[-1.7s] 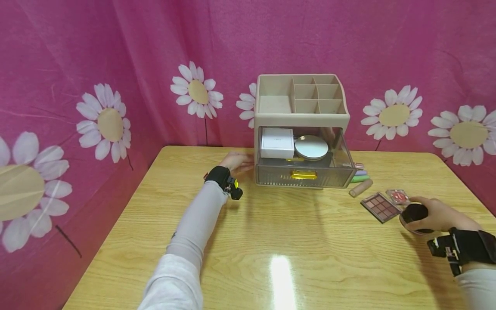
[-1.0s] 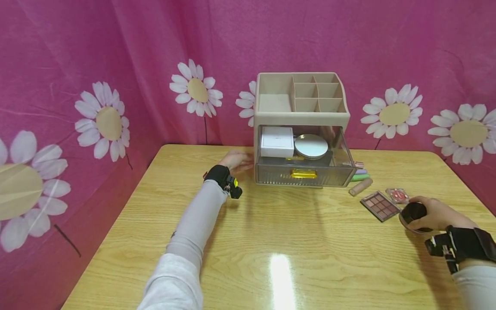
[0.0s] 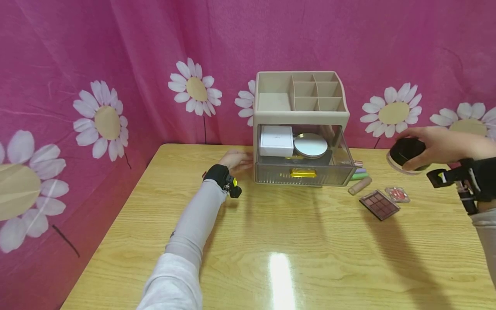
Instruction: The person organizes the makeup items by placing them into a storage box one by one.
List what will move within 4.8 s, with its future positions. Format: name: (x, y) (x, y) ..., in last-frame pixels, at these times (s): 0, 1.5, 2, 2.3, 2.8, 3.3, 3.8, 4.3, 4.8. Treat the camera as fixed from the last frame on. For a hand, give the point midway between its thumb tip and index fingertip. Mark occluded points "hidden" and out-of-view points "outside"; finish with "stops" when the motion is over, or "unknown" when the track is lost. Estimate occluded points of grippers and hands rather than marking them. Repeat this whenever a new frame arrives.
round black-lidded powder jar: (408, 154) (313, 150) (310, 153) (308, 152) (307, 152) (318, 154) (319, 156) stops
right hand: (395, 155) (309, 155) (309, 159) (307, 160) (306, 159) (314, 157) (318, 162) stops

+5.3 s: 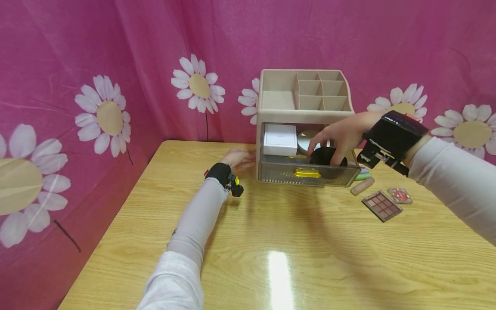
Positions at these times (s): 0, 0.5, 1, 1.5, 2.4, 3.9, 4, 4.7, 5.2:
translucent drawer with gold handle: (308, 168) (308, 168) (308, 168) (304, 167) (305, 167) (303, 139) (303, 138) (303, 134) (303, 134)
right hand: (321, 162) (315, 147) (308, 150) (304, 175) (305, 176) (303, 142) (303, 141) (302, 135) (302, 135)

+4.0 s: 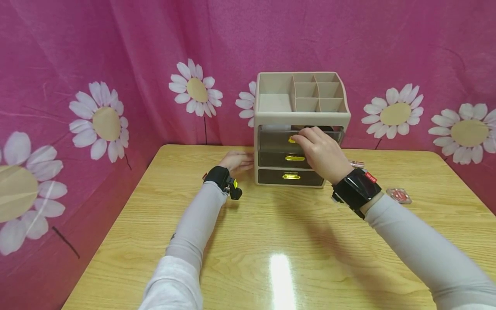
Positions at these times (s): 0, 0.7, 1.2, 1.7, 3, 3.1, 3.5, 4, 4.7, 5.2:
translucent drawer with gold handle: (294, 159) (294, 159) (294, 159) (294, 159) (295, 158) (294, 158) (297, 169) (298, 179) (299, 187) (299, 189)
right hand: (300, 142) (299, 137) (299, 137) (294, 145) (293, 158) (293, 158) (294, 168) (296, 184) (297, 195) (297, 196)

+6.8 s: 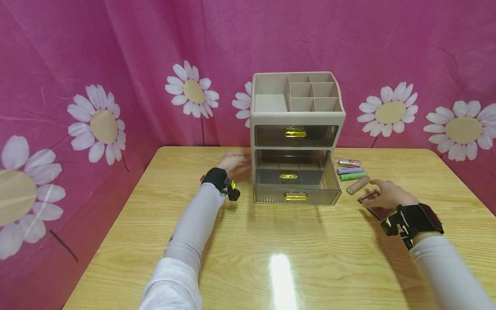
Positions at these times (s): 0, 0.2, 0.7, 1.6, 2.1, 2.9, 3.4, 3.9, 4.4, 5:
nine-color eyeshadow palette: (375, 204) (375, 204) (374, 204) (378, 178) (341, 153) (283, 161) (274, 170) stops
right hand: (363, 191) (363, 195) (362, 198) (365, 172) (330, 156) (279, 165) (270, 171) (268, 174) stops

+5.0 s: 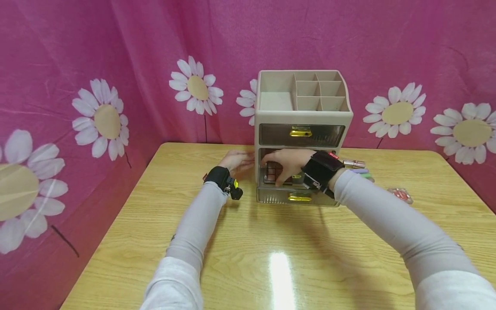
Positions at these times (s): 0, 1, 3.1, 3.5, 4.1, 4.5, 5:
pink blush in clear case: (401, 195) hidden (397, 194) (400, 189) (385, 159) (352, 153) (318, 156)
right hand: (271, 174) (338, 153) (393, 193) (395, 187) (375, 161) (346, 157) (317, 161)

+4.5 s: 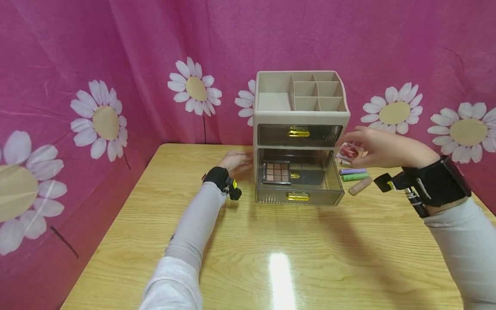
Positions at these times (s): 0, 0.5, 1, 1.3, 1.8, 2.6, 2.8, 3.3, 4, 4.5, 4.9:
pink blush in clear case: (350, 152) (316, 156) (305, 168) (302, 170) (301, 174) stops
right hand: (343, 157) (315, 160) (306, 170) (305, 172) (306, 175) (303, 176) (298, 172) (290, 168) (292, 197) (297, 197) (297, 195)

